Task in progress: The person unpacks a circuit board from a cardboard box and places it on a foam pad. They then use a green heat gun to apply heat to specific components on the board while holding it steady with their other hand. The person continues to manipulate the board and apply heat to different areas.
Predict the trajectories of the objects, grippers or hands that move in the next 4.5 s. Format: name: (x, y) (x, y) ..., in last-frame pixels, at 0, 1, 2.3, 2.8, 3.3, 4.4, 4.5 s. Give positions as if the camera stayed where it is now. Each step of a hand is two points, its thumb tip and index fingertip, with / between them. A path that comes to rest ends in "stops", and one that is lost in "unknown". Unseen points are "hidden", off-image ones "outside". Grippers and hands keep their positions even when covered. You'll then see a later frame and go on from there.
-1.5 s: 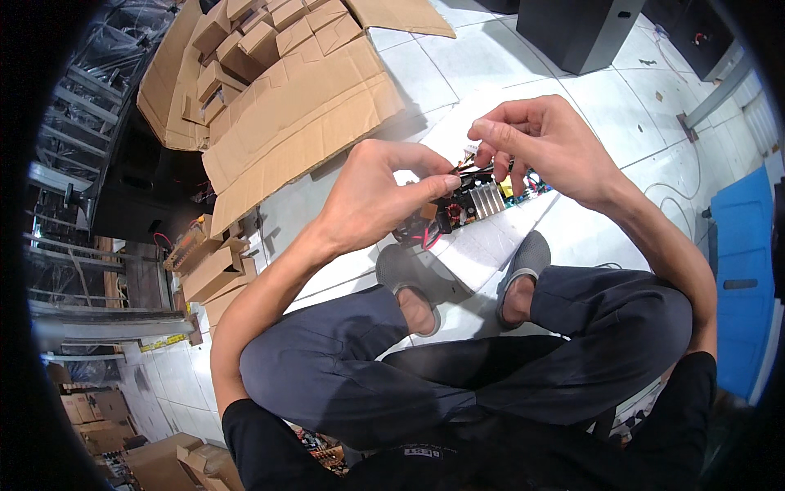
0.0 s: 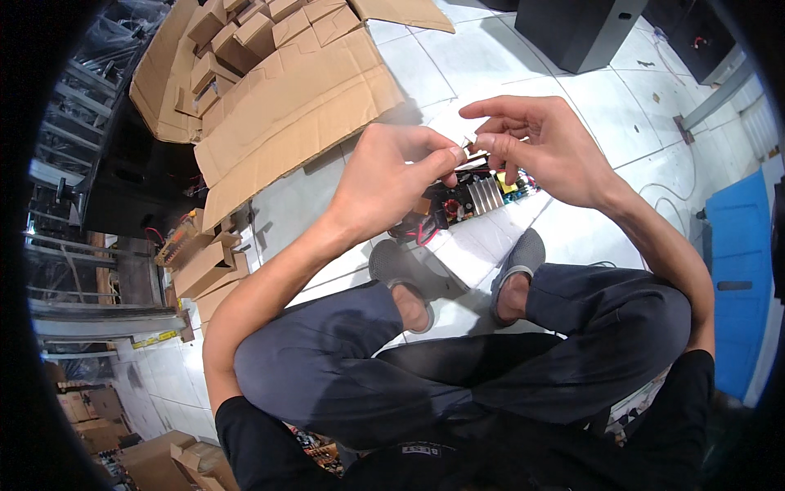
short wire with white connector: (467, 150) (405, 134) (407, 135) (406, 135) (419, 139) (468, 138) (470, 139)
green Total hot glue gun: hidden (668, 301) (668, 309) (666, 306) (696, 300) (642, 219) (620, 221)
left hand: (457, 157)/(456, 164) (401, 157)/(399, 159) (403, 157)/(402, 160) (400, 156)/(399, 159) (412, 162)/(413, 162) (458, 161)/(453, 166) (461, 161)/(457, 165)
right hand: (484, 143)/(468, 129) (684, 220)/(684, 218) (658, 317)/(654, 323) (655, 315)/(655, 321) (680, 310)/(681, 320) (598, 274)/(588, 232) (585, 273)/(569, 237)

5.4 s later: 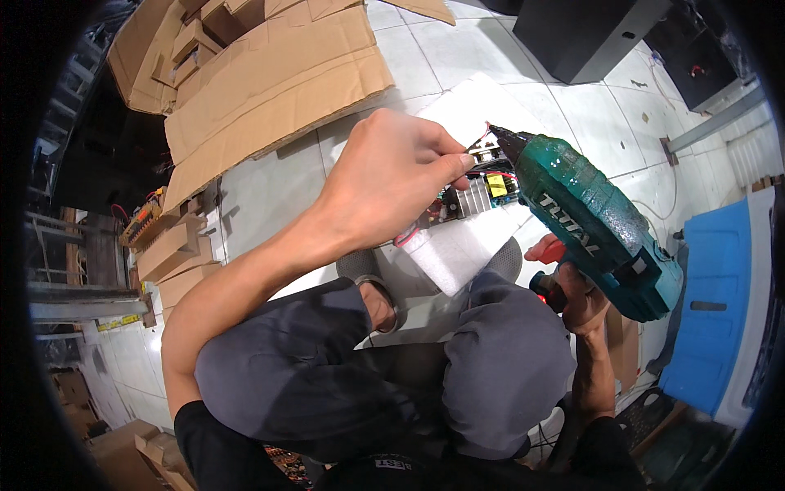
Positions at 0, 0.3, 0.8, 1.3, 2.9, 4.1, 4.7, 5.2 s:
green Total hot glue gun: (589, 226) (590, 226) (589, 224) (594, 224) (583, 231) (574, 232) (575, 225) (575, 224)
right hand: (559, 264)/(543, 245) (561, 265)/(546, 249) (561, 264)/(547, 241) (567, 262)/(550, 243) (558, 269)/(539, 261) (550, 271)/(540, 259) (549, 268)/(536, 250) (551, 266)/(533, 249)

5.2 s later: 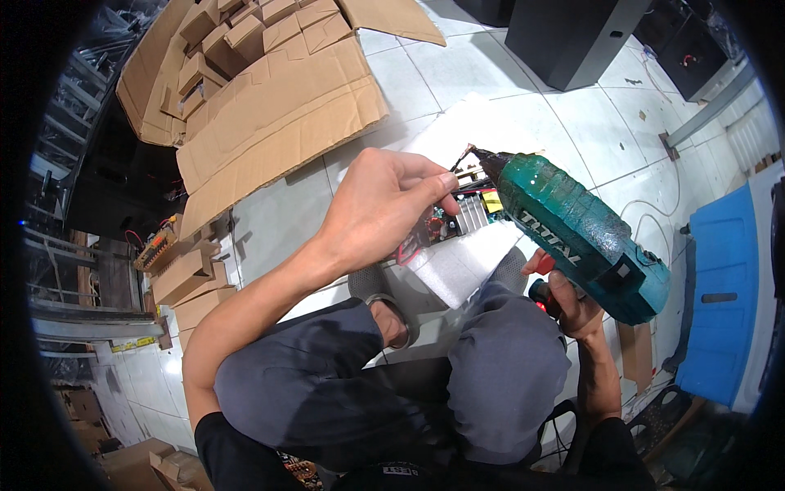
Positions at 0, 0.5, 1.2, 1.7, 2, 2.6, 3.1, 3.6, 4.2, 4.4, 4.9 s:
right hand: (548, 274)/(531, 260) (546, 279)/(533, 260) (548, 277)/(535, 254) (543, 276)/(532, 250) (538, 275)/(532, 249) (542, 278)/(532, 251) (541, 278)/(533, 247) (537, 277)/(530, 248) (527, 286)/(520, 255) (526, 285)/(517, 256) (531, 277)/(526, 256)

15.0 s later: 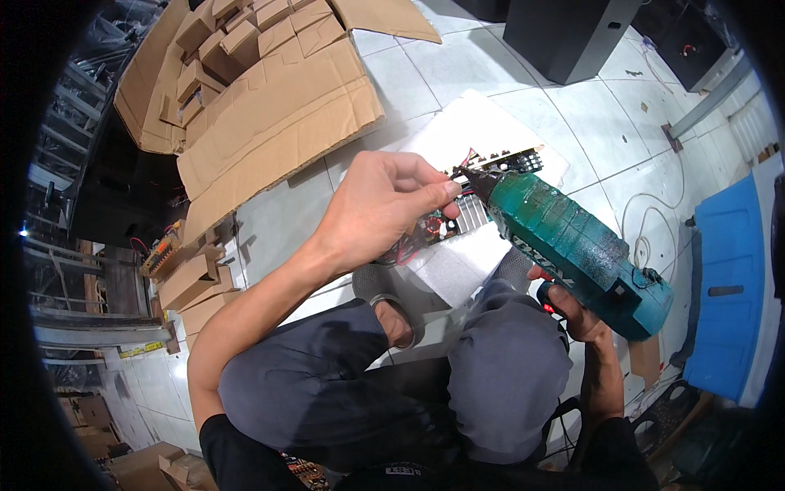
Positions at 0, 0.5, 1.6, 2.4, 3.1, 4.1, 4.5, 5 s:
short wire with white connector: (461, 168) (461, 168) (463, 171) (465, 173) (467, 175) (469, 185) (468, 178) (463, 176)
green Total hot glue gun: (569, 252) (572, 250) (575, 245) (579, 245) (583, 246) (590, 255) (588, 249) (588, 248)
right hand: (542, 288)/(538, 264) (544, 286)/(535, 266) (553, 280)/(542, 258) (552, 279)/(545, 263) (557, 280)/(546, 265) (558, 286)/(547, 272) stops

